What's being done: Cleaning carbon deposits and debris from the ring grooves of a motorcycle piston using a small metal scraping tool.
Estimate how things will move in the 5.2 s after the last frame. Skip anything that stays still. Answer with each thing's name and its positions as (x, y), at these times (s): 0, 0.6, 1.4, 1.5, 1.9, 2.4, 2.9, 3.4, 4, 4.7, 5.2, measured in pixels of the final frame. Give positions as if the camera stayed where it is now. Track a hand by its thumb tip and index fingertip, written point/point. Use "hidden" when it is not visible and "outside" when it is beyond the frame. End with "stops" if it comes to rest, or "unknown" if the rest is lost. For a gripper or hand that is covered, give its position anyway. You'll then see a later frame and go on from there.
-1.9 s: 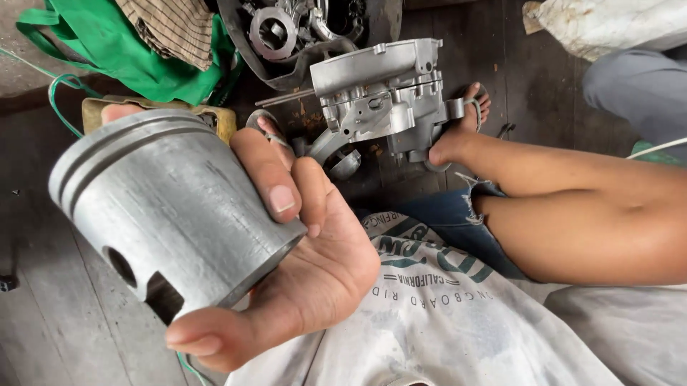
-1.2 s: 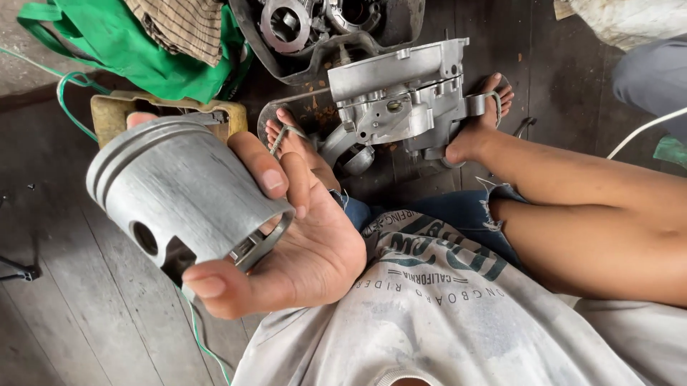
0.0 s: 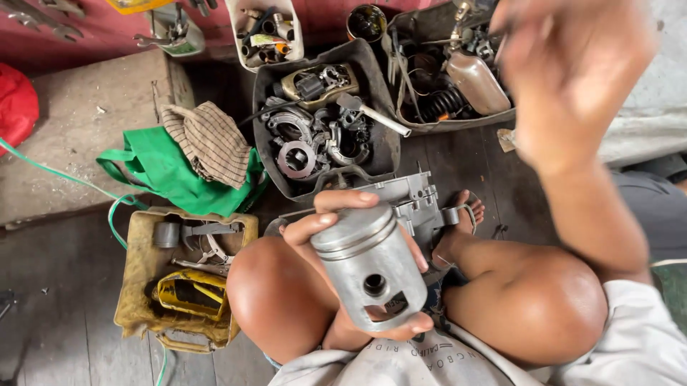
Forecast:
silver motorcycle piston: (368, 267) (406, 251) (438, 264) (441, 266) (417, 262) (404, 261) (402, 242) (436, 244) (442, 224) (449, 238) (442, 248)
small thin metal scraper: hidden (493, 217) (509, 235) (511, 235) (497, 239) (488, 243) (473, 234) (491, 207) (500, 207) (524, 231) (535, 253)
left hand: (423, 321)/(324, 211) (467, 302)/(384, 200) (490, 315)/(429, 221) (491, 318)/(433, 223) (434, 338)/(401, 208) (373, 319)/(401, 193) (346, 275)/(408, 180) (488, 286)/(416, 193) (469, 245)/(412, 204) (483, 262)/(417, 216) (484, 294)/(401, 222)
right hand: (484, 74)/(503, 49) (497, 201)/(510, 208) (527, 235)/(530, 229) (530, 238)/(534, 234) (523, 253)/(523, 248) (500, 245)/(480, 169) (481, 237)/(475, 218) (495, 206)/(506, 192) (505, 200)/(511, 189) (533, 232)/(534, 219) (545, 252)/(549, 242)

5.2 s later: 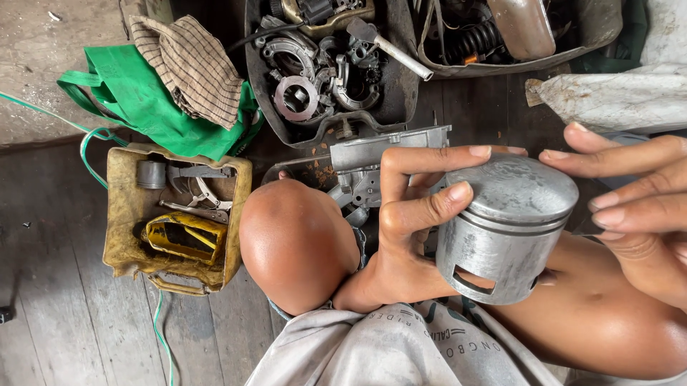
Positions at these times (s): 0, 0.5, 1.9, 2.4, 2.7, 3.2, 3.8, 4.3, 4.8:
silver motorcycle piston: (505, 228) (493, 235) (482, 253) (473, 251) (462, 240) (470, 255) (471, 265) (470, 267) (473, 271)
small thin metal scraper: (587, 232) (584, 246) (564, 237) (528, 213) (518, 197) (532, 208) (535, 221) (529, 231) (531, 239)
left hand: (539, 282)/(465, 196) (533, 295)/(447, 198) (518, 341)/(443, 174) (511, 334)/(461, 175) (507, 316)/(449, 168) (514, 338)/(463, 182) (509, 367)/(455, 194) (515, 338)/(449, 204) (529, 337)/(458, 215)
right hand: (599, 231)/(610, 221) (600, 241)/(603, 237) (585, 248)/(593, 241) (545, 232)/(553, 216) (539, 201)/(546, 192) (553, 227)/(546, 217) (549, 231)/(559, 214) (541, 231)/(555, 220) (539, 249)/(553, 231)

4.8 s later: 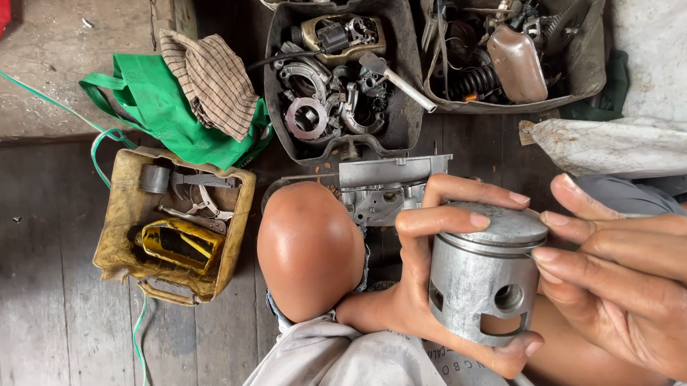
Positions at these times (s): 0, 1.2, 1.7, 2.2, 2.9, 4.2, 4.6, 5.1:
silver motorcycle piston: (485, 273) (483, 280) (478, 275) (474, 275) (470, 270) (452, 273) (455, 271) (464, 266)
small thin metal scraper: (530, 256) (543, 248) (539, 246) (528, 243) (518, 238) (503, 248) (500, 249) (507, 251)
left hand: (534, 337)/(474, 220) (531, 347)/(477, 221) (524, 336)/(476, 217) (517, 335)/(476, 214) (515, 327)/(467, 207) (493, 334)/(460, 213) (493, 335)/(468, 216) (505, 317)/(488, 211)
right hand: (537, 266)/(550, 248) (542, 276)/(549, 255) (531, 271)/(547, 249) (533, 266)/(552, 246) (522, 258)/(541, 241) (514, 264)/(525, 245) (510, 261)/(526, 247) (514, 253)/(524, 239)

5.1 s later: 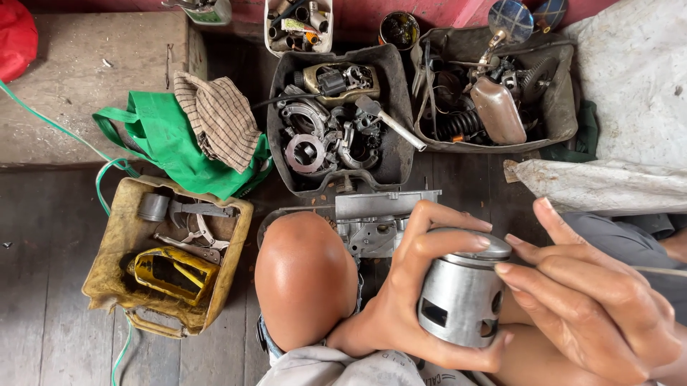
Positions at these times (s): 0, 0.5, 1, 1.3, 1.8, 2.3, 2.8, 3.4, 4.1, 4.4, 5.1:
silver motorcycle piston: (463, 289) (453, 300) (454, 298) (459, 288) (465, 283) (469, 288) (473, 288) (470, 289) (459, 284) stops
small thin metal scraper: (501, 277) (507, 279) (520, 283) (525, 268) (533, 264) (527, 284) (524, 283) (517, 287) (491, 275) (487, 273) (486, 267)
left hand: (502, 339)/(482, 238) (491, 359)/(459, 241) (489, 359)/(458, 242) (506, 346)/(434, 235) (513, 337)/(437, 242) (512, 343)/(444, 249) (524, 359)/(472, 241) (516, 329)/(487, 240) (498, 319)/(477, 236) (495, 318)/(475, 238) (493, 317)/(477, 233)
right hand: (508, 279)/(516, 267) (517, 287)/(531, 278) (527, 298)/(536, 284) (533, 276)/(534, 273) (542, 259)/(549, 265) (539, 287)/(545, 284) (533, 282)/(544, 281) (530, 287)/(537, 282) (501, 272)/(511, 269) (498, 275)/(503, 267) (499, 270)/(505, 264)

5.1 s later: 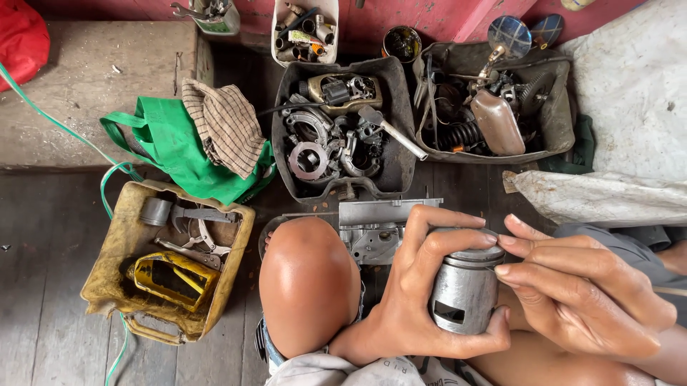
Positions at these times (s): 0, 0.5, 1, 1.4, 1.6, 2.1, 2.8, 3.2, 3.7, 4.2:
small thin metal scraper: (494, 270) (495, 272) (502, 276) (503, 277) (504, 276) (506, 278) (513, 281) (515, 278) (513, 280) (506, 267)
left hand: (503, 318)/(488, 235) (504, 317)/(490, 234) (509, 316)/(493, 236) (508, 316)/(496, 240) (508, 316)/(493, 239) (510, 321)/(495, 241) (511, 321)/(500, 241) (511, 334)/(503, 245) (508, 336)/(503, 248) (508, 323)/(495, 235)
right hand: (506, 272)/(513, 266) (508, 277)/(513, 270) (511, 283)/(518, 276) (512, 286)/(519, 279) (514, 276)/(522, 275) (515, 276)/(526, 274) (525, 285)/(534, 280) (522, 277)/(536, 276) (523, 291)/(528, 285) (521, 269)/(519, 272)

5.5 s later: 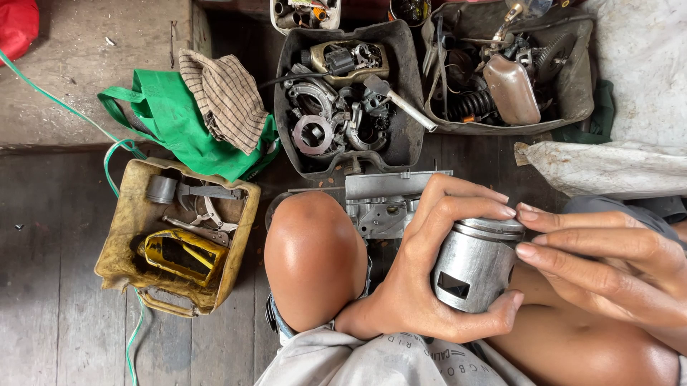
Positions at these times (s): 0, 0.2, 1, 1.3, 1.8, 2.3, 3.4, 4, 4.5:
small thin metal scraper: (513, 246) (515, 246) (512, 241) (513, 245) (510, 247) (510, 246) (526, 256) (524, 252) (519, 253)
right hand: (531, 257)/(525, 253) (531, 260)/(525, 253) (533, 270)/(523, 251) (536, 278)/(525, 253) (536, 272)/(523, 255) (524, 262)/(530, 255) (540, 275)/(545, 257) (539, 268)/(541, 251) (529, 278)/(535, 255)

